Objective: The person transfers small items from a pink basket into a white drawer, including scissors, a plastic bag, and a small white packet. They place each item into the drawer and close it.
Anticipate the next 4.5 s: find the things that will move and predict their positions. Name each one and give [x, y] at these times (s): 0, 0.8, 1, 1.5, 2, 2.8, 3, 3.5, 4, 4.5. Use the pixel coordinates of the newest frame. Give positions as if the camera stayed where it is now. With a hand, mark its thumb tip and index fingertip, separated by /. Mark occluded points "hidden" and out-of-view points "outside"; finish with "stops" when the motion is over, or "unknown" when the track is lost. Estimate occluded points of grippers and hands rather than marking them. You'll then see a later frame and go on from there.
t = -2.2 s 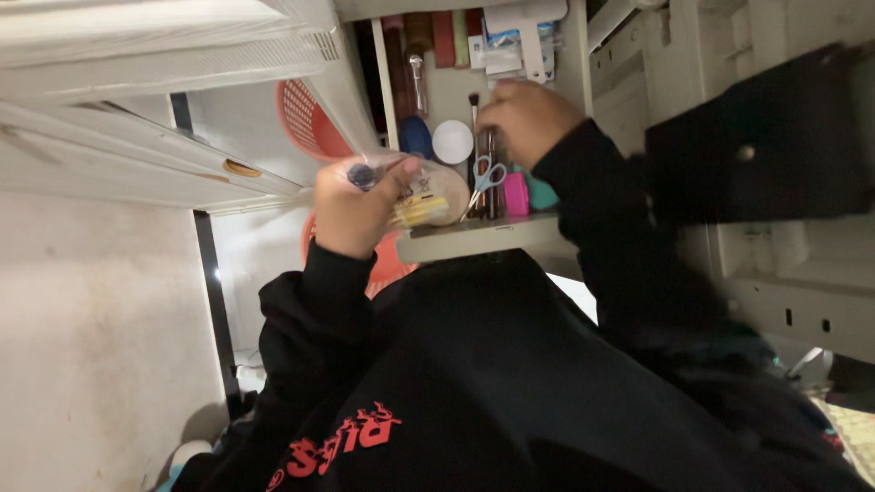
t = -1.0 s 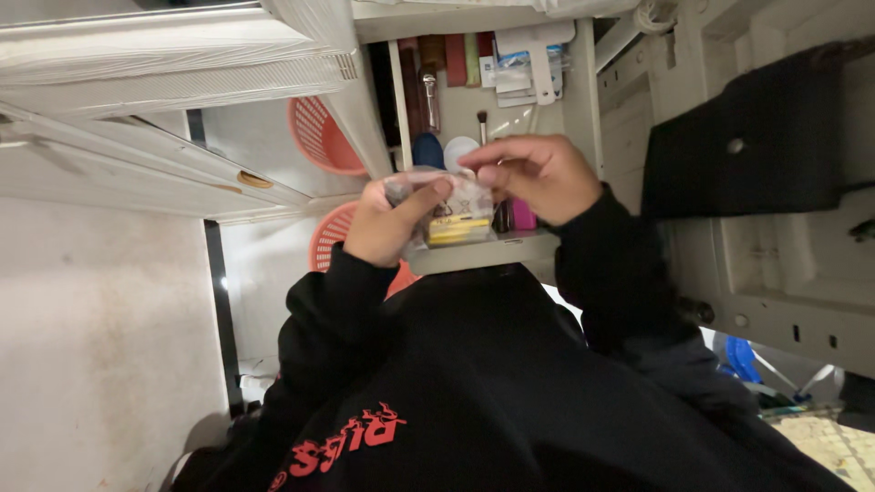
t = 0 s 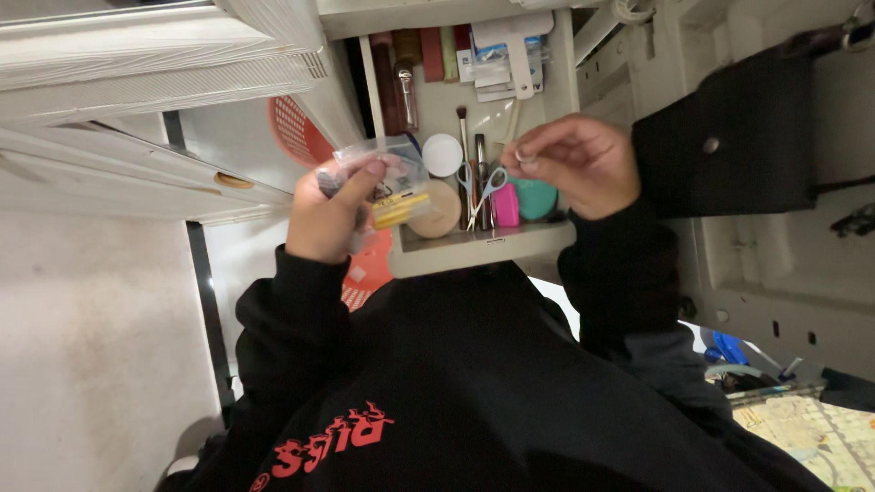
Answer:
clear plastic bag with yellow items: [396, 194] [447, 185] [468, 140] [541, 124] [531, 115] [517, 104] [508, 119] [508, 119] hidden hidden
clear zip bag with dark accessories: [332, 182] [395, 167] [376, 147] [368, 136] [361, 126] [425, 134] [426, 124] [505, 104] [521, 93] [525, 109]
frosted white packet with recycling mark: hidden [400, 227] [407, 200] [371, 201] [388, 200] hidden hidden hidden hidden [478, 155]
frosted white plastic pouch: hidden hidden hidden [352, 169] [377, 177] [402, 157] [410, 150] [430, 130] [465, 126] [459, 110]
left hand: [375, 166]/[391, 162] [423, 159]/[439, 157] [409, 132]/[428, 131] [324, 108]/[373, 129] [379, 141]/[399, 135] [447, 158]/[453, 138] [444, 145]/[456, 132] [478, 145]/[472, 114] [502, 106]/[501, 97] [448, 121]/[469, 65]
right hand: [531, 161]/[530, 150] [488, 151]/[489, 155] [509, 120]/[510, 123] [571, 126]/[600, 84] [546, 115]/[549, 107] [537, 129]/[539, 125] [500, 127]/[506, 121] [549, 88]/[549, 78] [540, 101]/[571, 72] [550, 96]/[544, 96]

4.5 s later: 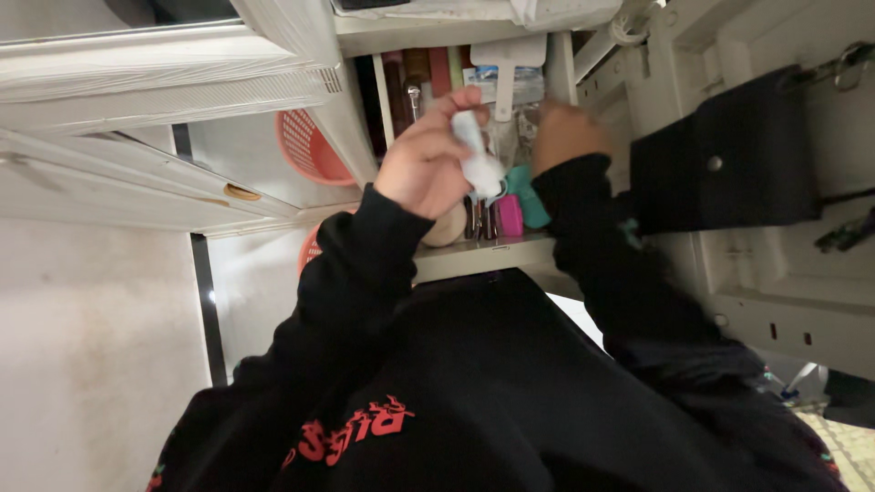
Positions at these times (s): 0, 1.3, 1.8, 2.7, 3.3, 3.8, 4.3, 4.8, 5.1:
frosted white packet with recycling mark: [485, 175] [492, 156] [506, 151] [530, 123] [524, 127] stops
frosted white plastic pouch: [468, 134] [455, 197] [463, 170] [465, 161] [484, 181] [514, 129] [505, 133] [465, 161] [463, 168]
left hand: [458, 144]/[477, 93] [453, 193]/[457, 141] [451, 189]/[468, 129] [457, 185]/[452, 153] [480, 182]/[480, 169] [503, 130]/[500, 120] [497, 146]/[489, 122] [480, 170]/[463, 158] [476, 178]/[453, 179]
right hand: [552, 120]/[546, 121] [495, 164]/[498, 148] [517, 160]/[516, 145] [522, 138]/[529, 134] [505, 162]/[506, 160] [566, 120]/[562, 116] [542, 130]/[549, 121] [501, 169]/[513, 151] [505, 161]/[506, 156]

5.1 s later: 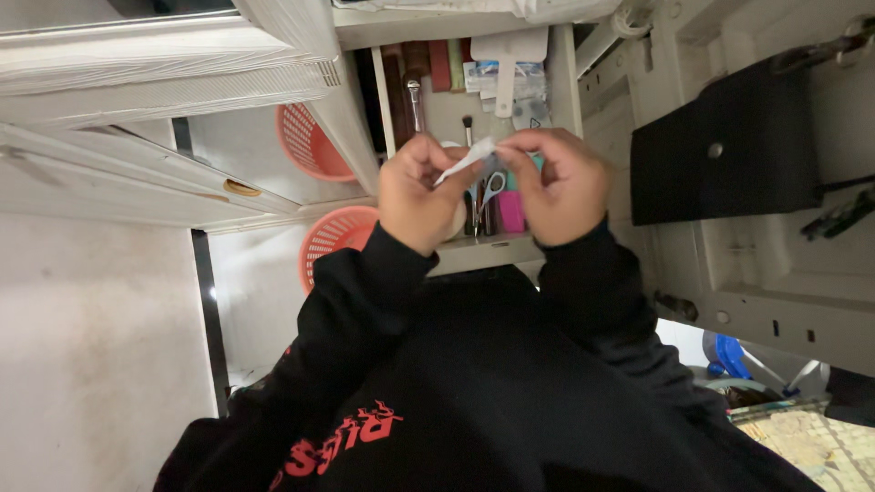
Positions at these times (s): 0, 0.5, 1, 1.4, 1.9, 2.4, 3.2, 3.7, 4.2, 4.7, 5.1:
frosted white plastic pouch: [468, 159] [446, 177] [480, 179] [474, 163] [465, 174] [458, 169] [464, 174] [456, 183] [450, 177] [455, 183] [453, 187]
left hand: [480, 169]/[457, 170] [446, 170]/[421, 181] [470, 182]/[442, 190] [451, 168]/[429, 176] [463, 192]/[455, 166] [459, 190]/[453, 163] [471, 197]/[459, 159] [473, 199]/[471, 162] [471, 193]/[465, 148] [478, 202]/[463, 147] [472, 198]/[462, 157]
right hand: [510, 151]/[511, 147] [525, 149]/[530, 126] [524, 135]/[525, 133] [533, 144]/[524, 152] [517, 157]/[514, 156] [557, 143]/[543, 133] [493, 152]/[503, 143] [486, 169]/[494, 157] [482, 170]/[493, 153] [485, 169]/[490, 159] [496, 183]/[500, 172]

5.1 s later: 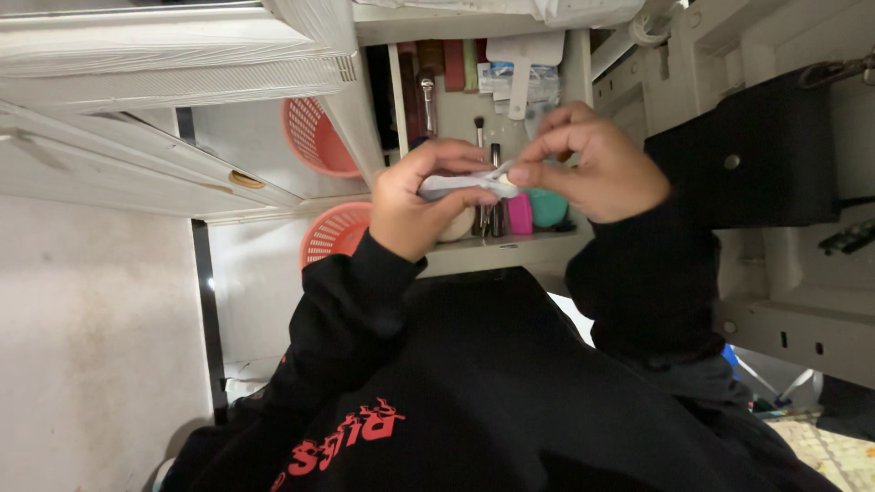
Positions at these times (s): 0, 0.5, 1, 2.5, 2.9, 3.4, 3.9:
frosted white plastic pouch: [468, 184] [461, 179] [507, 188] [511, 211] [530, 174] [549, 117] [538, 129]
left hand: [487, 197]/[479, 155] [486, 194]/[477, 152] [497, 211]/[495, 177] [490, 224]/[499, 210] [491, 230]/[508, 208] [387, 197]/[402, 169] [308, 257]/[309, 226]
right hand: [512, 182]/[515, 171] [487, 181]/[491, 170] [517, 174]/[506, 165] [525, 207]/[538, 186] [547, 191]/[560, 171] [561, 134]/[564, 123] [564, 133]/[568, 117]

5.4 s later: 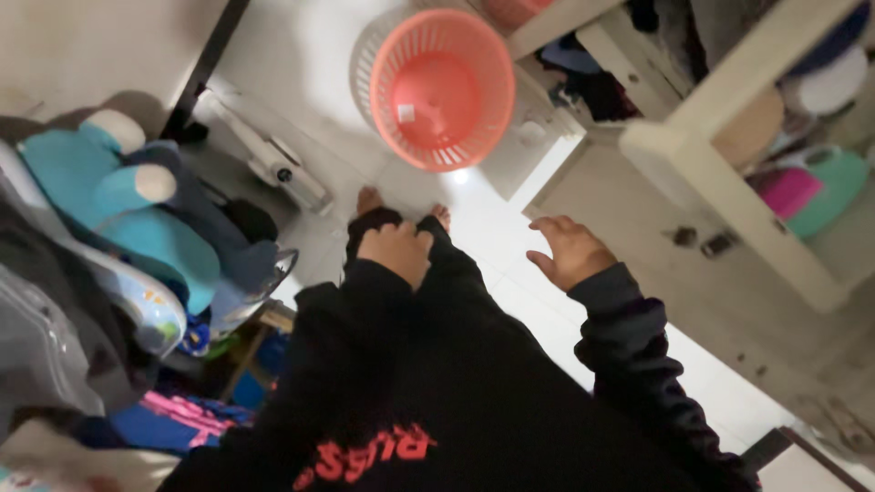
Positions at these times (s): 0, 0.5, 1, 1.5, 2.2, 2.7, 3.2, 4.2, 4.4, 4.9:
thin metal pins: hidden hidden hidden hidden [417, 95] [412, 86] [408, 76] [428, 89] [431, 94] [434, 100]
left hand: [429, 261]/[426, 231] [420, 204]/[422, 191] [416, 188]/[421, 186] [405, 179]/[412, 172] [405, 92]/[405, 75] [399, 75]/[406, 69] [399, 76]/[405, 71] [418, 89]/[425, 88] [423, 91]/[431, 89] [425, 97]/[433, 98]
right hand: [531, 256]/[534, 228] [479, 177]/[480, 170] [486, 134]/[488, 135] [474, 145]/[478, 147] [424, 90]/[439, 70] [475, 107]/[478, 97] [476, 110]/[478, 103] [440, 85]/[441, 80] [432, 94]/[433, 89] [492, 98]/[492, 93]

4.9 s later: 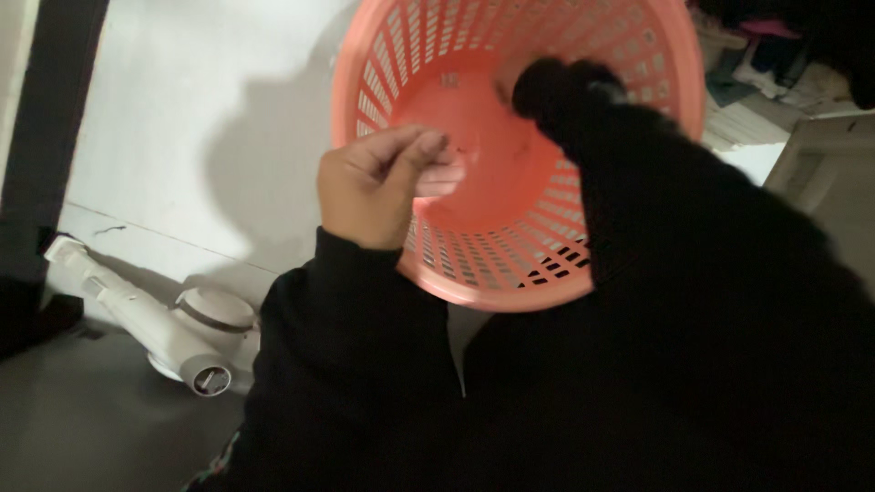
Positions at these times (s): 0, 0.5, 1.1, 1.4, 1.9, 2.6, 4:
thin metal pins: [450, 141] [452, 128] [444, 120] hidden hidden hidden hidden
left hand: [430, 142]/[443, 136] [435, 137]/[449, 134] [416, 127]/[429, 123] [426, 159]/[445, 147] [491, 199]/[495, 182] unknown
right hand: [489, 100]/[487, 92] [511, 143]/[510, 138] [506, 137]/[507, 131] [500, 131]/[502, 125] [521, 100]/[528, 91] unknown

